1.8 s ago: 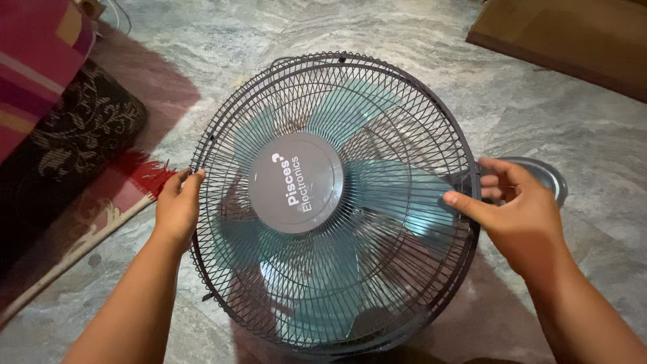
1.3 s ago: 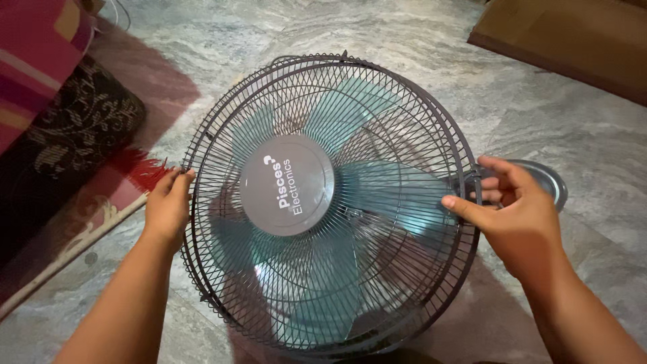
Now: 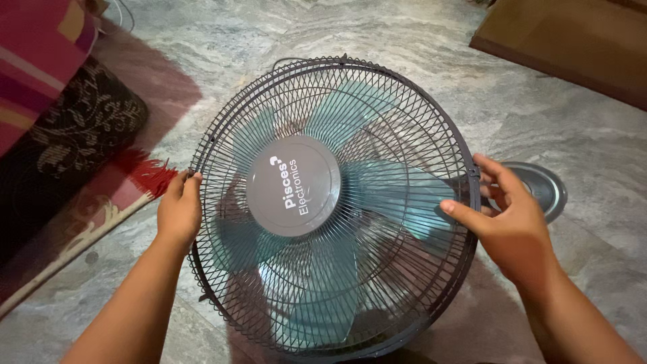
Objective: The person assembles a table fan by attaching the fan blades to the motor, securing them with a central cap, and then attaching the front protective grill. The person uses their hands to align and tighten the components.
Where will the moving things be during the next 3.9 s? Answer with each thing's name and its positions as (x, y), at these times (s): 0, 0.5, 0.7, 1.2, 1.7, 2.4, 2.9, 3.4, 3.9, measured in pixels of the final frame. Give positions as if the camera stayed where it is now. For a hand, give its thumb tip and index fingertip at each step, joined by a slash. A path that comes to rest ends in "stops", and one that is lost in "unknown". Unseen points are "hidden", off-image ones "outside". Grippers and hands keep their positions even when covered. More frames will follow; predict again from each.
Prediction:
table fan with wire grill and teal blades: (331, 207) (333, 212) (330, 214) (326, 213) (324, 205) (320, 193) (318, 190) (319, 188) (313, 189)
left hand: (196, 175)/(190, 171) (198, 179)/(190, 175) (193, 184)/(197, 183) (190, 188)/(193, 191) (201, 188)/(197, 189) (212, 179)/(176, 173) (217, 177)/(190, 198) (219, 183)/(189, 206) (213, 179)/(174, 184)
right hand: (447, 204)/(477, 162) (445, 202)/(467, 157) (444, 201)/(463, 156) (436, 200)/(457, 152) (434, 145)/(441, 114) (429, 121)/(441, 105) (473, 105)/(426, 101) (472, 102)/(424, 96) (446, 107)/(438, 86)

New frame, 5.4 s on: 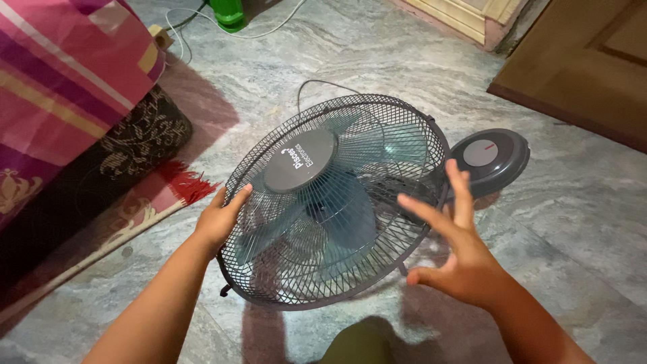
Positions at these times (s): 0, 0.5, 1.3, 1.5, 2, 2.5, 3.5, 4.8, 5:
table fan with wire grill and teal blades: (334, 200) (334, 199) (338, 191) (338, 188) (337, 188) (335, 187) (336, 179) stops
left hand: (248, 189)/(224, 189) (308, 221)/(282, 179) (345, 246)/(353, 203) (343, 254)/(351, 200) (345, 253)/(351, 198) (344, 250)/(350, 197) (346, 245)/(352, 192) (339, 236)/(355, 194) (347, 231)/(360, 193)
right hand: (404, 285)/(402, 204) (407, 249)/(404, 193) (383, 258)/(391, 197) (380, 273)/(393, 196) (391, 263)/(392, 195) (396, 256)/(387, 193) (386, 248)/(382, 191) (390, 264)/(384, 201) (379, 260)/(386, 199)

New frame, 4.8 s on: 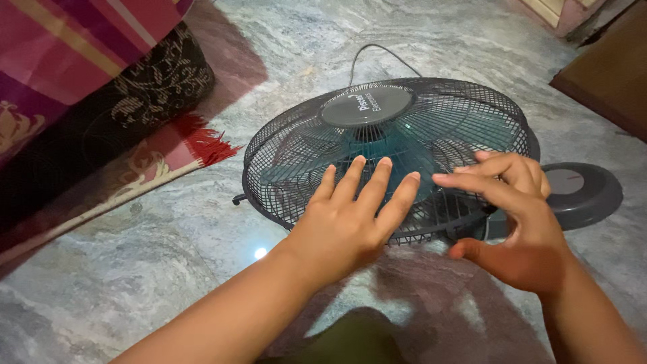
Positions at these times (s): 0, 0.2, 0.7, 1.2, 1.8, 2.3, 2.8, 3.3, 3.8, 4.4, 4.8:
table fan with wire grill and teal blades: (387, 159) (390, 158) (389, 160) (392, 160) (395, 158) (391, 158) (395, 162) (391, 162) (387, 167) (393, 164) (417, 156)
left hand: (379, 220)/(410, 175) (390, 216)/(417, 175) (379, 233)/(418, 173) (387, 242)/(418, 173) (380, 238)/(421, 170) (381, 240)/(421, 169) (382, 245)/(422, 173) (345, 191)/(347, 150) (236, 189)/(266, 160) (291, 235)/(289, 179) (318, 241)/(327, 184)
right hand: (441, 261)/(441, 187) (425, 254)/(445, 186) (426, 249)/(441, 184) (422, 240)/(445, 181) (420, 232)/(447, 173) (416, 228)/(442, 169) (411, 235)/(434, 177) (406, 256)/(435, 185) (446, 207)/(459, 176) (487, 163)/(490, 152) (370, 246)/(393, 197)

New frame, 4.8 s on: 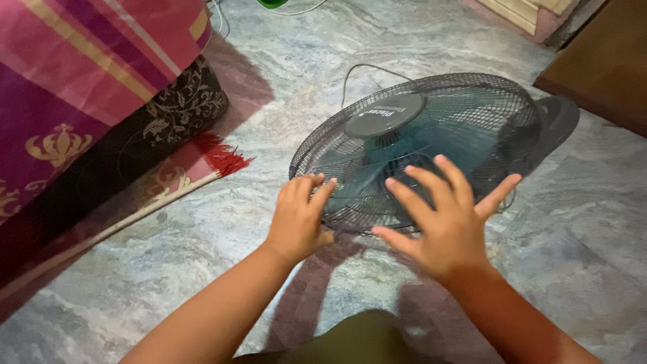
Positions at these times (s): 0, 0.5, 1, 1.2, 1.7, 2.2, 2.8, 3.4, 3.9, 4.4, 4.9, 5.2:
table fan with wire grill and teal blades: (411, 152) (441, 137) (443, 125) (446, 122) (440, 123) (439, 122) (435, 119) (435, 119) (440, 118) (447, 121) (442, 132) (447, 150)
left hand: (328, 236)/(334, 183) (379, 229)/(377, 171) (370, 199)/(388, 155) (371, 204)/(386, 155) (366, 184)/(383, 153) (368, 179)/(383, 152) (370, 179)/(383, 152) (369, 179)/(384, 151) (368, 179)/(386, 151) (373, 206)/(384, 153) (376, 221)/(391, 159) (375, 246)/(392, 188)
right hand: (375, 232)/(392, 187) (385, 234)/(404, 181) (392, 231)/(411, 179) (386, 224)/(411, 175) (383, 218)/(410, 175) (383, 217)/(411, 177) (379, 210)/(409, 174) (379, 212)/(412, 172) (377, 212)/(414, 174) (414, 200)/(402, 172) (416, 215)/(412, 178) (423, 235)/(410, 209)

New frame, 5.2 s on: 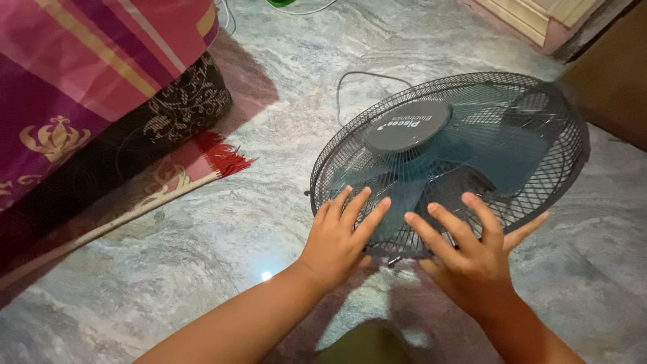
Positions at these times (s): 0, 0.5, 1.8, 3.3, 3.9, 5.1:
table fan with wire grill and teal blades: (448, 164) (445, 166) (438, 198) (398, 179) (389, 161) (407, 145)
left hand: (371, 261)/(389, 202) (334, 252)/(342, 186) (304, 181)/(309, 200) (260, 174)/(254, 188) (243, 143)/(219, 137) (378, 224)/(430, 172)
right hand: (421, 252)/(407, 225) (420, 265)/(409, 230) (539, 245)/(588, 182) (567, 152)/(545, 134) (498, 289)/(508, 207) (436, 242)/(503, 177)

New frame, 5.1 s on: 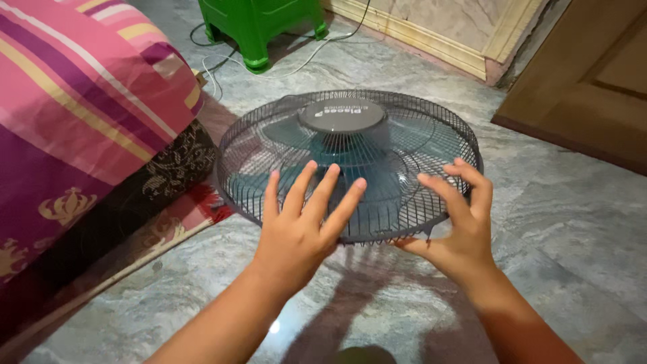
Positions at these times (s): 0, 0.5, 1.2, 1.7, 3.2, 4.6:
table fan with wire grill and teal blades: (349, 166) (345, 164) (343, 169) (345, 171) (387, 172) (400, 160)
left hand: (339, 231)/(361, 181) (327, 235)/(348, 184) (335, 218)/(356, 192) (342, 223)/(363, 194) (326, 215)/(348, 186) (341, 205)/(367, 180)
right hand: (388, 241)/(421, 180) (413, 244)/(414, 179) (405, 251)/(429, 191) (411, 245)/(436, 192) (382, 271)/(387, 203) (405, 263)/(427, 196)

